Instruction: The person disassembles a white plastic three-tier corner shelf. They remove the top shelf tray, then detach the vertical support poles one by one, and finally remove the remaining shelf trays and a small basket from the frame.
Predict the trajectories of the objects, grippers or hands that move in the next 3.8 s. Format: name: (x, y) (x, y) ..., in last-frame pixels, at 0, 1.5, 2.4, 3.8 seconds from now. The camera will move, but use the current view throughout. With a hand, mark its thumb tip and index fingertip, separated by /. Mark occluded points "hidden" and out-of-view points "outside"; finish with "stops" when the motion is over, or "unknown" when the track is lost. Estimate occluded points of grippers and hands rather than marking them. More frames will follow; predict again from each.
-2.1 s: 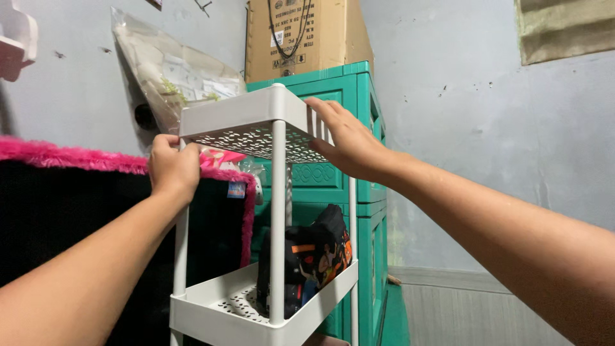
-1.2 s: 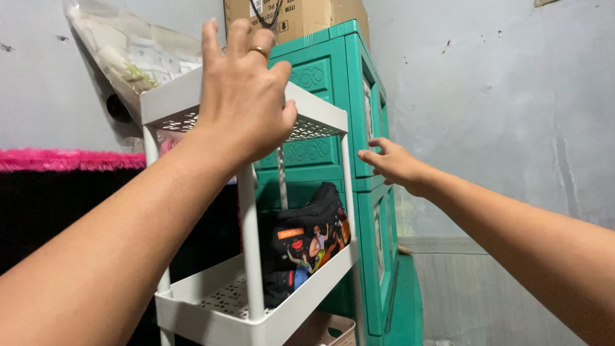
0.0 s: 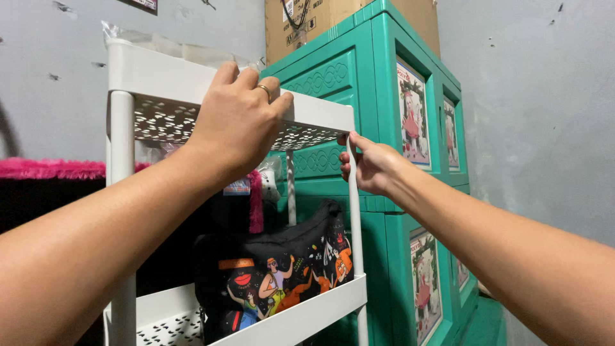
white perforated shelf tray: (231, 111) (256, 125) (209, 70) hidden
white plastic tiered shelf rack: (245, 312) outside stops
left hand: (272, 115)/(274, 106) (247, 138)/(261, 115) (237, 139)/(241, 96) outside
right hand: (352, 131)/(341, 143) (385, 130)/(365, 150) (383, 141)/(380, 141) outside

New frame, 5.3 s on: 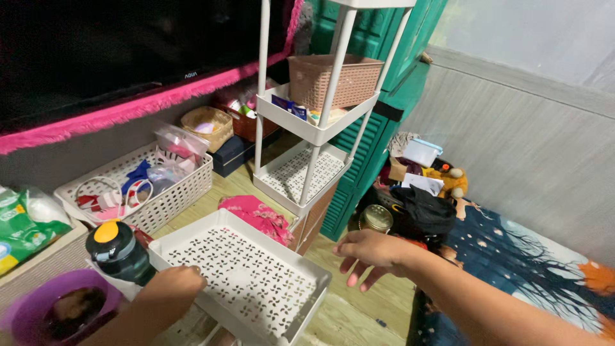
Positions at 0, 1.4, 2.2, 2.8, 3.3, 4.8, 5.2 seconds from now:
white perforated shelf tray: (240, 274) (228, 251) stops
pink cloth: (258, 216) (253, 190) (122, 173) (200, 226) (238, 252) (222, 290) (214, 301)
dark bottle with orange cap: (120, 255) (120, 255) (120, 255) (120, 255) (136, 271) outside outside
left hand: (192, 289)/(196, 289) (279, 217)/(268, 214) (111, 155)/(105, 148) (180, 200)/(188, 195) (153, 253)/(150, 219) outside outside
right hand: (336, 250)/(338, 256) (353, 220)/(349, 233) (291, 186)/(281, 205) (251, 223)/(252, 205) (262, 246)/(250, 236) (249, 269)/(238, 260) (238, 276)/(232, 272)

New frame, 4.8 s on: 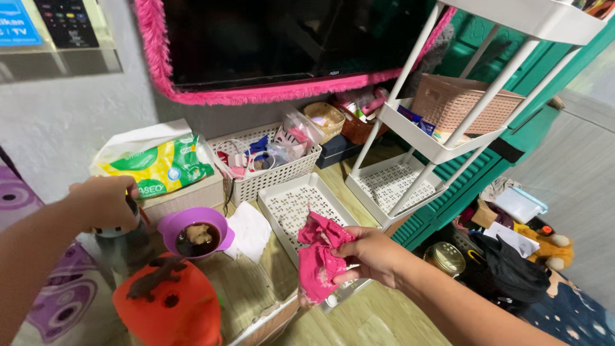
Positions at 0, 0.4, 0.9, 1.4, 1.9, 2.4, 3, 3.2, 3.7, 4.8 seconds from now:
pink cloth: (322, 258) (316, 263) (294, 274) hidden hidden hidden hidden hidden hidden hidden
left hand: (132, 225)/(132, 204) (149, 220)/(143, 205) (300, 254)/(304, 247) (280, 256)/(280, 243) (481, 154)/(479, 110) (596, 26)/outside (562, 0)/(524, 5) (553, 28)/(516, 24) (541, 41)/(520, 16) (536, 42)/(531, 6)
right hand: (334, 251)/(324, 240) (324, 253)/(317, 248) (319, 252)/(309, 247) (383, 255)/(379, 256) (488, 183)/(512, 162) (576, 116)/(595, 93) outside outside outside outside

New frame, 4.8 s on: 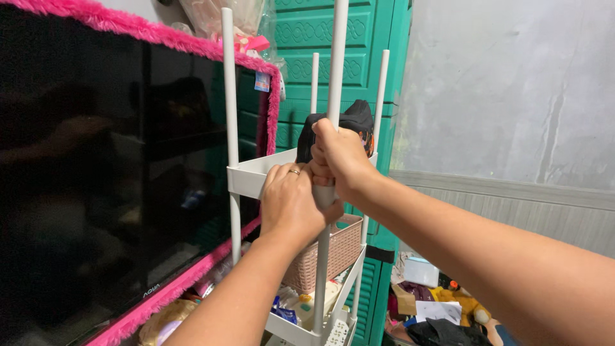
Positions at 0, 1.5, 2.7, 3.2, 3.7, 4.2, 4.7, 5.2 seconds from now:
left hand: (337, 205)/(317, 180) (335, 207)/(317, 171) (339, 205)/(319, 160) (336, 204)/(313, 165) (336, 202)/(317, 160) (336, 201)/(313, 160) (337, 200)/(316, 164) (336, 200)/(314, 167)
right hand: (316, 126)/(334, 146) (311, 125)/(328, 144) (314, 109)/(321, 126) (313, 90)/(336, 115) (320, 85)/(330, 101) (315, 65)/(338, 96) (313, 69)/(342, 95) (313, 74)/(335, 92)

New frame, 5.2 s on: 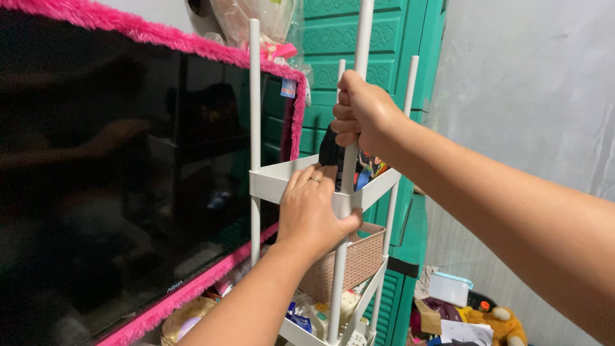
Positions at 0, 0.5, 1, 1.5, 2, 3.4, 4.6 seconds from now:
white plastic tiered shelf rack: (323, 240) (323, 240) (323, 240) (323, 240) (323, 240) (323, 240) (340, 256)
white support pole: (357, 94) (360, 95) (446, 53) (401, 162) (307, 294) outside hidden
left hand: (356, 211)/(334, 177) (356, 211)/(335, 172) (352, 212)/(329, 170) (358, 197)/(344, 180) (332, 300)/(329, 286) outside (304, 219)/(316, 178)
right hand: (337, 83)/(359, 101) (340, 84)/(359, 101) outside/(452, 22) (376, 149)/(373, 153) (303, 280)/(308, 257) outside (344, 226)/(340, 184)

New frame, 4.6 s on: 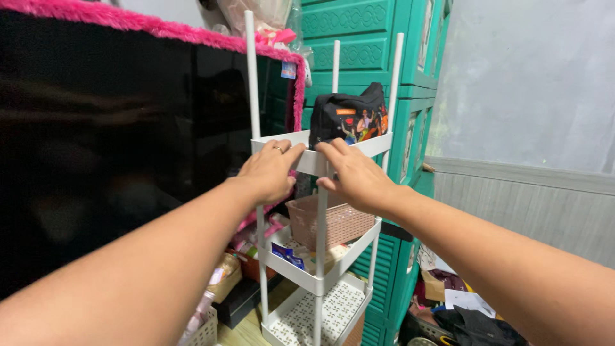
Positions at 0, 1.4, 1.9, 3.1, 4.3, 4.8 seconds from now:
white plastic tiered shelf rack: (320, 211) (308, 211) (311, 203) (311, 200) (307, 197) (306, 196)
left hand: (291, 181)/(302, 146) (314, 177)/(336, 152) (276, 131)/(277, 115) (284, 147)/(279, 155) (278, 142)/(277, 139) (282, 116)/(283, 119)
right hand: (322, 184)/(318, 149) (355, 178)/(351, 153) (357, 171)/(353, 151) (280, 108)/(279, 111) (306, 155)/(325, 117) (314, 161)/(337, 129)

